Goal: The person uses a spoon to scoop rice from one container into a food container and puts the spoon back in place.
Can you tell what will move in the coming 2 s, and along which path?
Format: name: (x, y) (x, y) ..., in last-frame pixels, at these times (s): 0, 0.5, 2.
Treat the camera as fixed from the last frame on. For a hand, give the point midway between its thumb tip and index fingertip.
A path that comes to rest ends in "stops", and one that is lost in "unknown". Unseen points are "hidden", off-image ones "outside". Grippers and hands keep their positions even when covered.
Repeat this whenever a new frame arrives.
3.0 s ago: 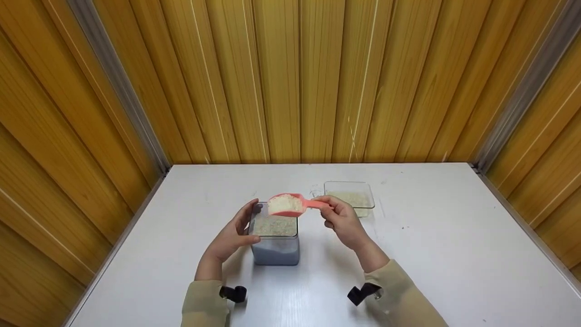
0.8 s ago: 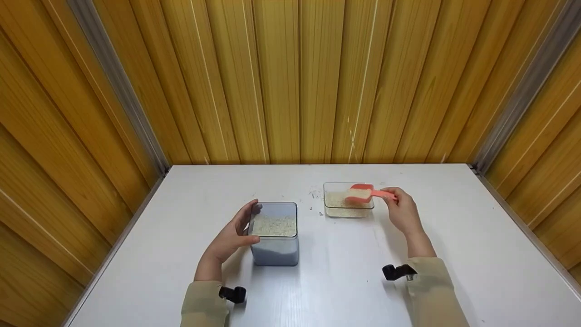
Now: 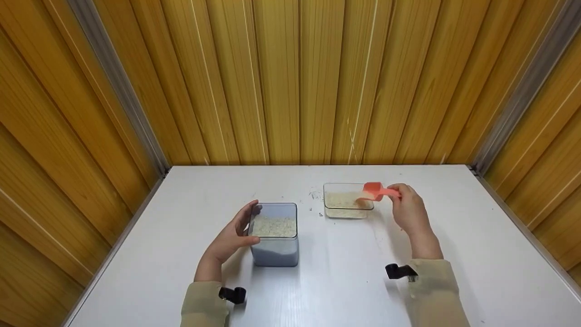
pink plastic scoop: (379, 191) (379, 190) (368, 179)

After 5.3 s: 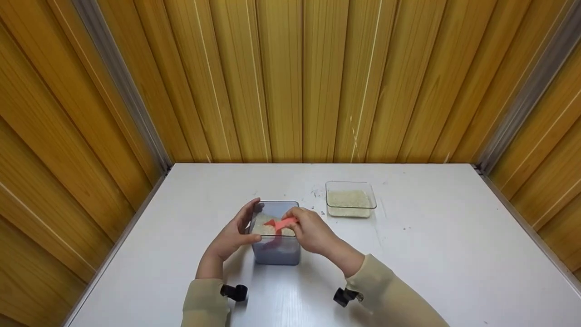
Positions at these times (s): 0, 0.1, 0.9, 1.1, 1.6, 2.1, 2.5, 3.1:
pink plastic scoop: (281, 224) (279, 224) (280, 222) (280, 222) (281, 222) (284, 219) (286, 216) (289, 215)
right hand: (289, 226) (289, 225) (293, 224) (295, 223) (297, 222) (303, 220) (307, 218) (309, 217)

